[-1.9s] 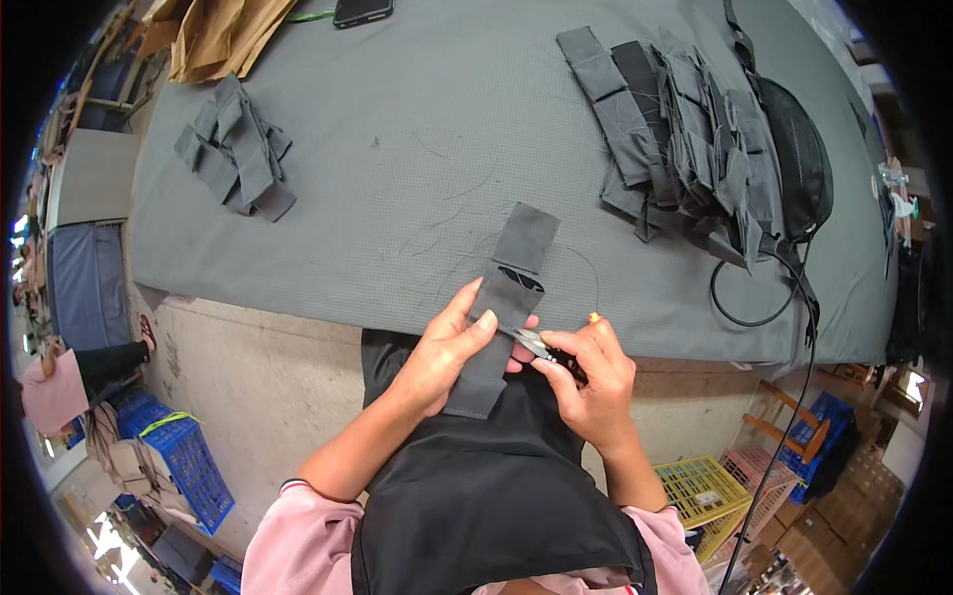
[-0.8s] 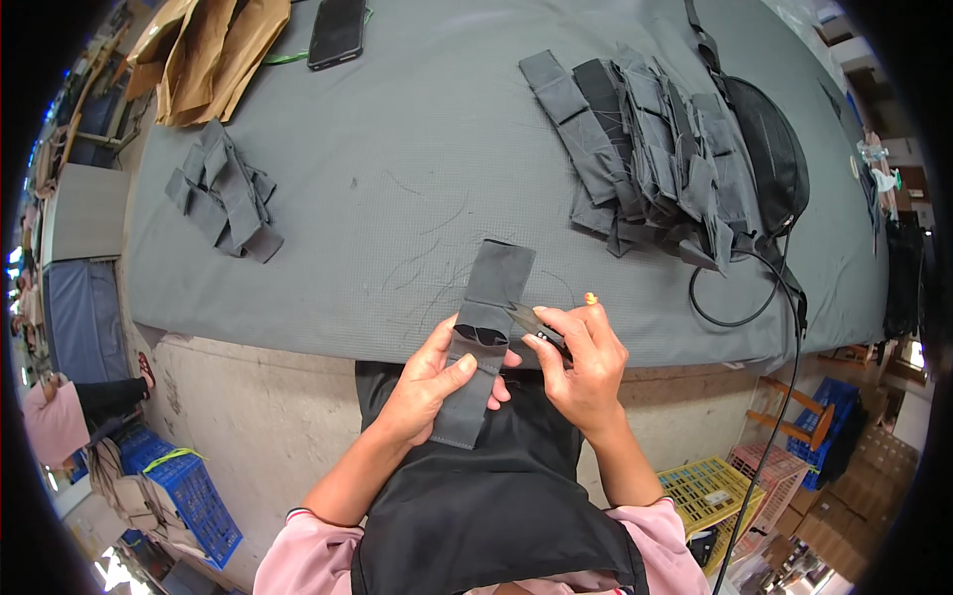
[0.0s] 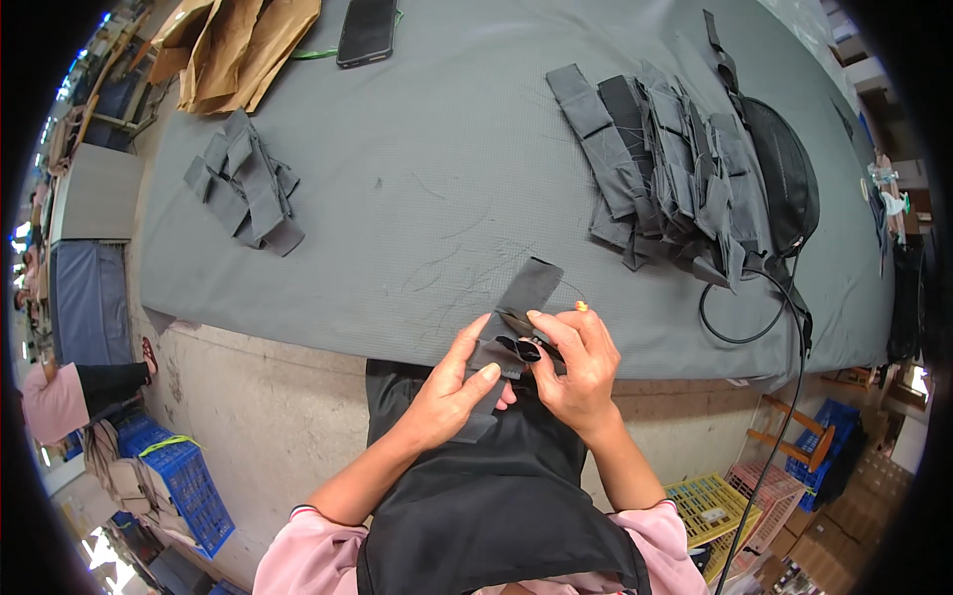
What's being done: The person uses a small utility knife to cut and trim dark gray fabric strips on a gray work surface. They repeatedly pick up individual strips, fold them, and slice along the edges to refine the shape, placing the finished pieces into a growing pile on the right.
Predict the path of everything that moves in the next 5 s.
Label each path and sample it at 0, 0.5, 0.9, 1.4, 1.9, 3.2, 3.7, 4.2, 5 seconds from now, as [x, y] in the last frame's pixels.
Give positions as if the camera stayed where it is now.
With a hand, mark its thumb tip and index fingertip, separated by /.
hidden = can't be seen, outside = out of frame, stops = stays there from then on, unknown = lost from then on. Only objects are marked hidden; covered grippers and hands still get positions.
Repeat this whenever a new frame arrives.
black thread snips with orange cord: [532, 333] [534, 336] [528, 332] [539, 335] [519, 391] [523, 362] [527, 362] [496, 411] [516, 355]
dark gray fabric strip: [506, 348] [510, 350] [510, 351] [510, 350] [440, 267] [451, 278] [466, 257] [463, 275] [464, 279]
left hand: [499, 369]/[496, 317] [507, 372]/[501, 321] [506, 371]/[501, 321] [506, 370]/[504, 321] [433, 257]/[445, 239] [424, 253]/[470, 240] [452, 249]/[470, 220] [454, 251]/[460, 225] [453, 254]/[463, 230]
right hand: [531, 341]/[537, 316] [527, 343]/[537, 317] [536, 340]/[535, 317] [535, 340]/[540, 319] [514, 399]/[518, 375] [510, 375]/[522, 356] [497, 370]/[496, 348] [491, 416]/[478, 382] [521, 365]/[519, 338]

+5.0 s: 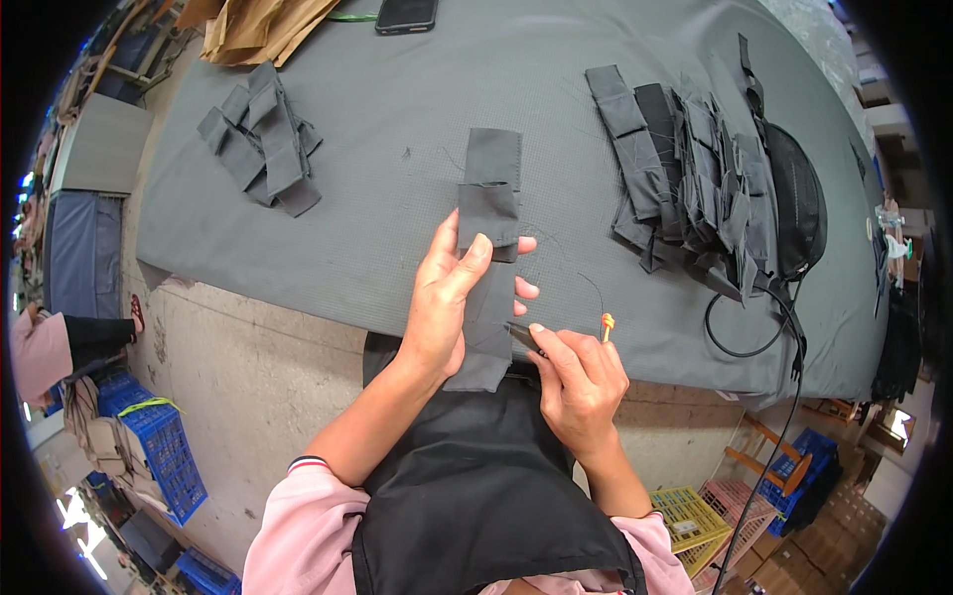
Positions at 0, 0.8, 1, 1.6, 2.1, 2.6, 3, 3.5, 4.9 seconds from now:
black thread snips with orange cord: [532, 342] [509, 347] [522, 348] [546, 358] [578, 312] [560, 265] [571, 355] [568, 344] [541, 331]
dark gray fabric strip: [490, 259] [496, 258] [499, 259] [504, 267] [518, 299] [524, 333] [496, 331] [492, 341] [496, 349]
left hand: [485, 231]/[492, 210] [493, 243]/[490, 205] [492, 243]/[494, 209] [491, 247]/[507, 223] [512, 338]/[498, 264] [536, 375]/[491, 348] [521, 346]/[502, 295] [519, 368]/[501, 304] [522, 385]/[487, 318]
right hand: [534, 353]/[539, 325] [514, 356]/[524, 343] [526, 355]/[535, 341] [533, 360]/[549, 341] [555, 294]/[555, 286] [535, 263]/[528, 266] [552, 359]/[571, 331] [552, 349]/[572, 327] [542, 343]/[551, 319]

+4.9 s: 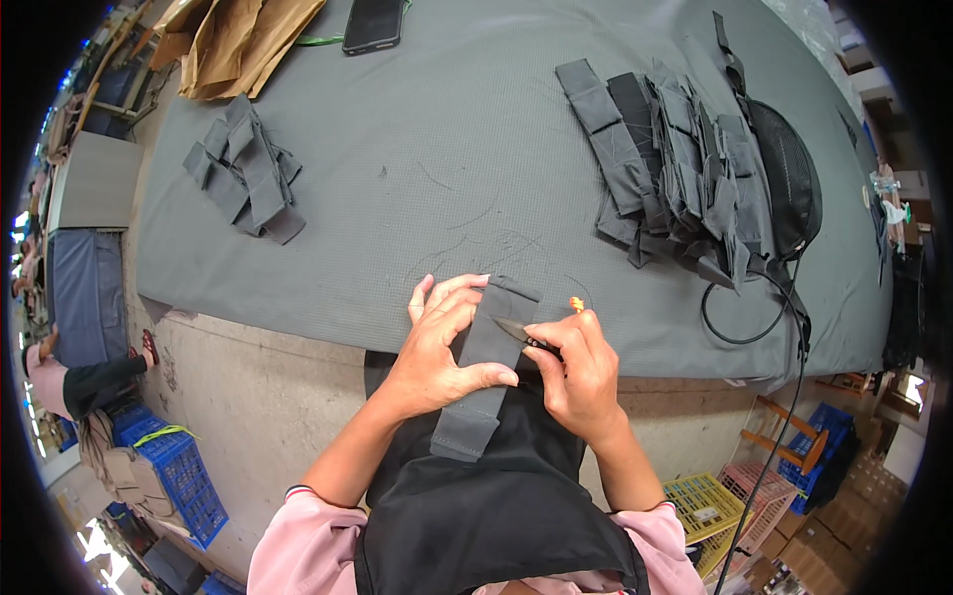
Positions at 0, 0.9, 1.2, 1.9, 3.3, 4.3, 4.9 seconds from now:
black thread snips with orange cord: [529, 338] [521, 427] [568, 364] [554, 311] [534, 305] [547, 318] [558, 315]
dark gray fabric strip: [487, 358] [479, 305] [494, 289] [486, 288] [486, 300] [498, 310] [501, 308]
left hand: [516, 392]/[476, 328] [479, 232]/[463, 267] [441, 258]/[441, 246] [500, 297]/[494, 297] [503, 326]/[492, 323] [512, 336]/[507, 329] [514, 336]/[506, 332]
right hand: [531, 349]/[537, 325] [494, 401]/[498, 371] [525, 351]/[529, 331] [540, 320]/[558, 290] [548, 317]/[544, 293] [554, 328]/[551, 299] [554, 321]/[558, 293]

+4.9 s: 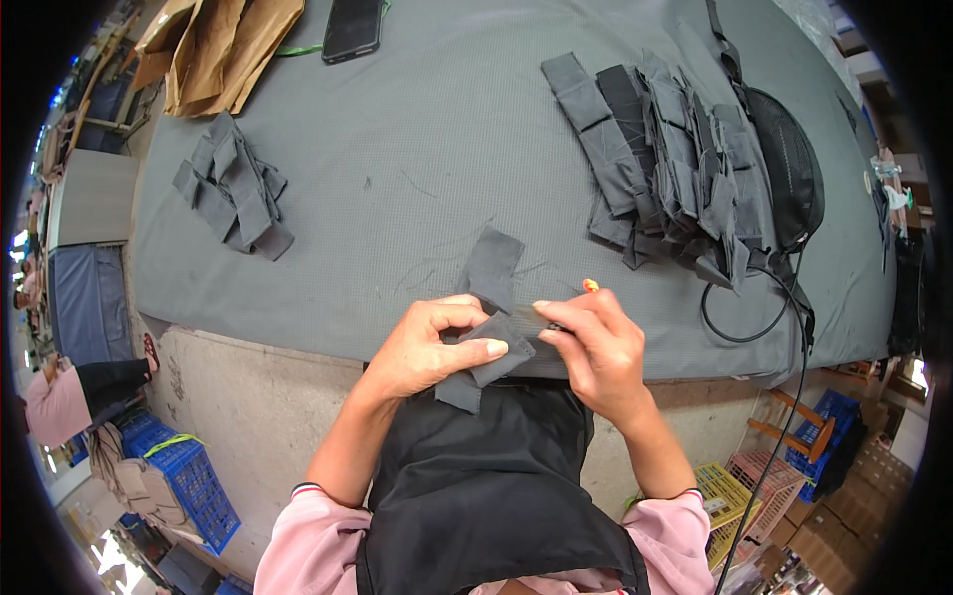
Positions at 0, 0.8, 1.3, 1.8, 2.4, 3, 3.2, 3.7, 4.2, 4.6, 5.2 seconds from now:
black thread snips with orange cord: [548, 324] [541, 276] [553, 345] [542, 342] [554, 349] [564, 343] [557, 348] [543, 340] [526, 354] [555, 355] [535, 356]
dark gray fabric strip: [490, 318] [493, 312] [484, 310] [482, 308] [490, 311] [495, 311] [493, 309] [492, 305] [506, 318] stops
left hand: [504, 347]/[496, 342] [498, 292]/[506, 295] [486, 272]/[487, 291] [480, 273]/[470, 297] [495, 279]/[501, 292] [499, 281]/[505, 289] [497, 278]/[503, 287] [497, 269]/[508, 279] [513, 291]/[520, 299] [519, 292]/[527, 291] [520, 293]/[530, 291]
right hand: [545, 330]/[547, 303] [521, 277]/[530, 266] [534, 351]/[543, 325] [529, 346]/[540, 324] [541, 353]/[553, 334] [553, 348]/[562, 332] [544, 349]/[555, 334] [529, 354]/[537, 329] [538, 359]/[536, 342] [552, 362]/[560, 343] [533, 362]/[542, 345]

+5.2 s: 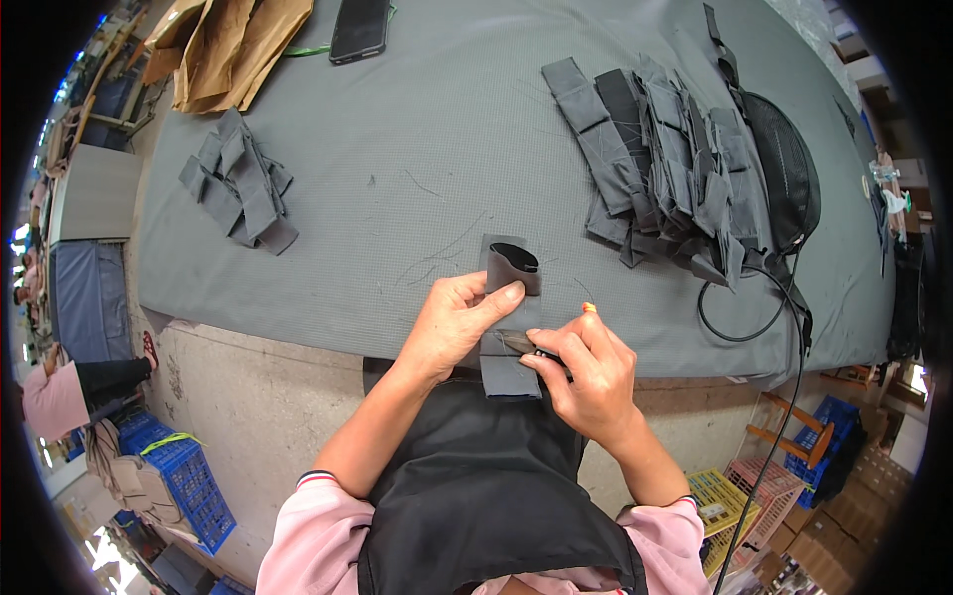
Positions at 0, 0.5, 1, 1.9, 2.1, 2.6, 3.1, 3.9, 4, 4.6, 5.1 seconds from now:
black thread snips with orange cord: [533, 350] [560, 364] [691, 299] [610, 298] [596, 306] [578, 280] [575, 277] [515, 328] [514, 328] [523, 336] [524, 330]
dark gray fabric strip: [509, 317] [502, 318] [311, 167] [278, 164] stops
dark gray fabric strip: hidden hidden hidden [584, 215] [520, 260] [525, 280] [514, 309] [472, 345] [471, 347] [470, 353] [467, 358]
left hand: [518, 287]/[529, 288] [511, 288]/[517, 287] [238, 214]/[290, 228] [606, 266]/[568, 183] [555, 276]/[532, 222] [529, 322]/[519, 243] [493, 305]/[495, 285] [465, 267]/[467, 302] [466, 270]/[468, 305] [467, 274]/[473, 314] [468, 276]/[475, 321]
right hand: [531, 356]/[540, 339] [536, 368]/[551, 346] [657, 270]/[669, 250] [584, 285]/[607, 248] [566, 298]/[555, 283] [528, 293]/[555, 254] [548, 305]/[538, 267] [516, 339]/[516, 309] [513, 339]/[514, 309] [512, 338]/[518, 317] [520, 340]/[518, 316]

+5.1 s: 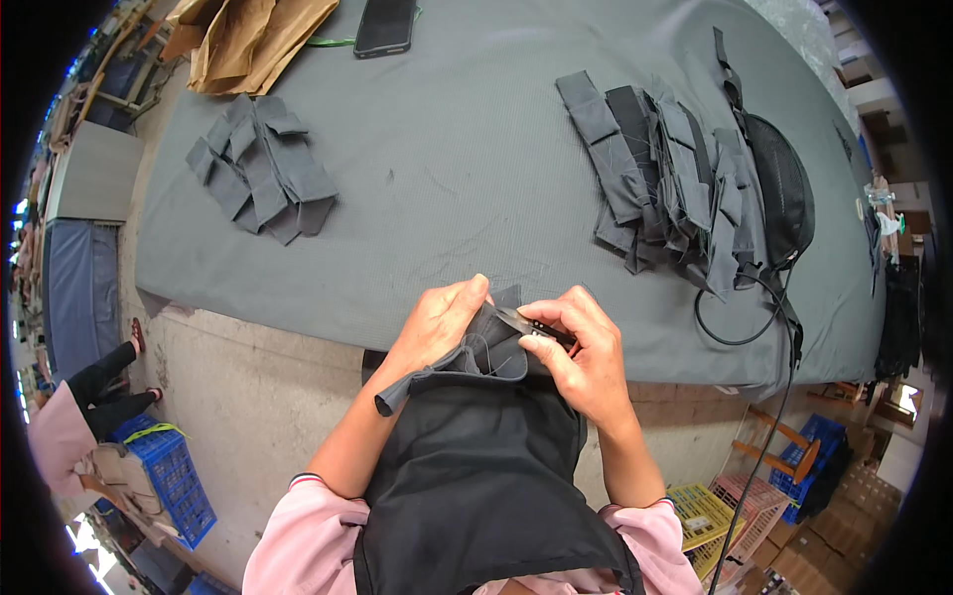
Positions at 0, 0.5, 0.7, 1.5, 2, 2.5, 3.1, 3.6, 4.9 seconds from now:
black thread snips with orange cord: [535, 329] [509, 348] [503, 354] [497, 371] [489, 372] [541, 351] [629, 316] [547, 366] [505, 369]
dark gray fabric strip: [476, 354] [460, 375] [457, 380] [454, 392] [453, 394] [459, 389] [480, 382] [484, 367] [470, 380]
left hand: [483, 273]/[485, 319] [490, 295]/[489, 343] [497, 303]/[490, 351] [509, 317]/[509, 366] [510, 319]/[511, 370] [507, 322]/[495, 369] [494, 312]/[486, 339] [489, 304]/[489, 322] [493, 314]/[489, 344]
right hand: [530, 339]/[530, 315] [531, 353]/[518, 333] [528, 361]/[520, 344] [521, 375]/[504, 362] [521, 386]/[503, 370] [541, 360]/[530, 342] [601, 310]/[587, 317] [513, 367]/[513, 347] [542, 379]/[532, 367]

